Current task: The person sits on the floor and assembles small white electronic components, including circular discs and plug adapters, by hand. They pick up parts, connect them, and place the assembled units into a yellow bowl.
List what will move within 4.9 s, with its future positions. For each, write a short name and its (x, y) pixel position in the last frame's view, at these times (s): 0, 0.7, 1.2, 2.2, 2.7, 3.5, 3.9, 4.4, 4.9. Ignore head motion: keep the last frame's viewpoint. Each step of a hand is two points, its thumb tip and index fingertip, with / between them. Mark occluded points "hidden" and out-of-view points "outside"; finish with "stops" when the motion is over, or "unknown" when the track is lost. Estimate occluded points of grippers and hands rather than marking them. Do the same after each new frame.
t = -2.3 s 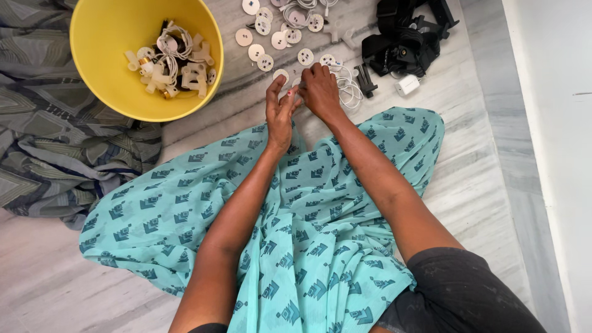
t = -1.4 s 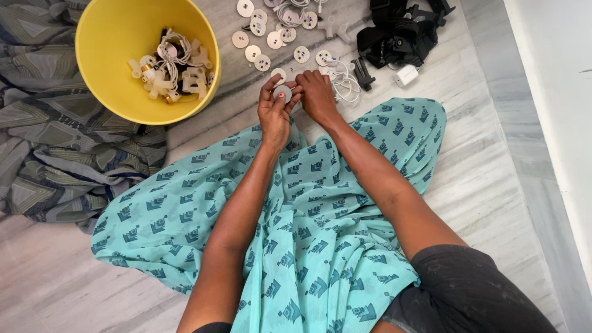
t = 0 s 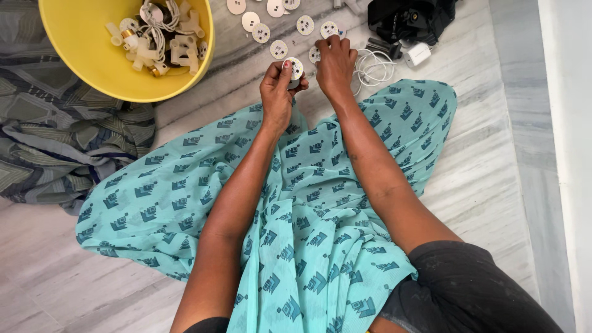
white circular disc: (292, 68) (294, 68) (295, 69) (298, 70) (295, 74) (245, 57) (278, 93) (284, 57) (297, 82)
bunch of white circular discs: (331, 31) (332, 30) (325, 42) (351, 29) (333, 51) (364, 41) (377, 53) hidden hidden
white circular disc: (315, 55) (315, 55) (315, 55) (315, 55) (315, 55) (315, 55) (315, 55) (315, 55) (350, 68)
left hand: (286, 63)/(294, 68) (287, 64)/(294, 61) (288, 65)/(295, 63) (289, 65)/(295, 62) (290, 69)/(295, 66) (246, 48)/(241, 48) (288, 102)/(279, 97) (293, 64)/(289, 60) (298, 71)/(299, 77)
right hand: (319, 62)/(318, 44) (333, 38)/(341, 19) (320, 55)/(335, 36) (343, 25)/(346, 18) (321, 58)/(331, 42) (369, 34)/(368, 20) (373, 44)/(375, 29) (346, 88)/(354, 77) (350, 76)/(359, 58)

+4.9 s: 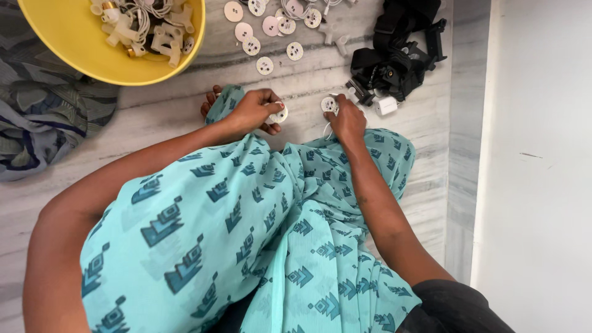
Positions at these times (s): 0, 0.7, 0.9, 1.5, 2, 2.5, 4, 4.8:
white circular disc: (278, 113) (263, 99) (262, 97) (267, 97) (261, 100) (275, 92) (286, 76) (268, 85)
bunch of white circular discs: hidden (307, 109) (297, 104) (295, 113) (294, 107) (287, 114) (296, 96) (288, 97)
white circular disc: (329, 105) (298, 95) (288, 93) (288, 108) hidden hidden hidden hidden
left hand: (281, 104)/(280, 108) (262, 93)/(266, 92) (262, 97)/(265, 91) (267, 93)/(265, 93) (263, 95)/(266, 91) (276, 98)/(277, 89) (340, 155)/(377, 167) (263, 82)/(264, 78)
right hand: (327, 116)/(337, 103) (300, 99)/(298, 86) (289, 98)/(284, 87) (284, 94)/(284, 101) (288, 96)/(292, 94) (283, 90)/(276, 100) (294, 79)/(291, 84) (286, 88)/(280, 77)

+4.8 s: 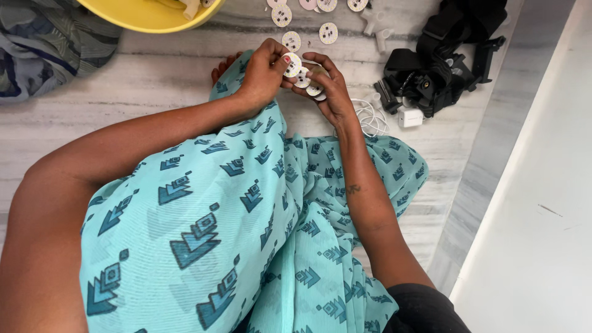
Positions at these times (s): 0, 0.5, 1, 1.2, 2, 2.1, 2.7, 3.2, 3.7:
white circular disc: (290, 64) (278, 63) (284, 80) (282, 80) (286, 66) (284, 65) (276, 62) (282, 63) (270, 54)
bunch of white circular discs: (309, 83) (316, 87) (315, 84) (313, 82) (316, 91) (318, 93) (317, 86) (313, 89) (307, 79)
left hand: (286, 59)/(288, 55) (297, 66)/(288, 58) (287, 63)/(284, 58) (281, 61)/(287, 57) (297, 74)/(296, 70) (295, 72)/(294, 68) (286, 74)/(285, 57) (295, 73)/(288, 59) (280, 63)/(280, 47)
right hand: (309, 73)/(306, 58) (304, 78)/(307, 71) (313, 76)/(310, 51) (309, 73)/(309, 58) (315, 69)/(305, 69) (320, 64)/(306, 68) (305, 74)/(304, 68) (302, 77)/(301, 73) (310, 70)/(308, 67)

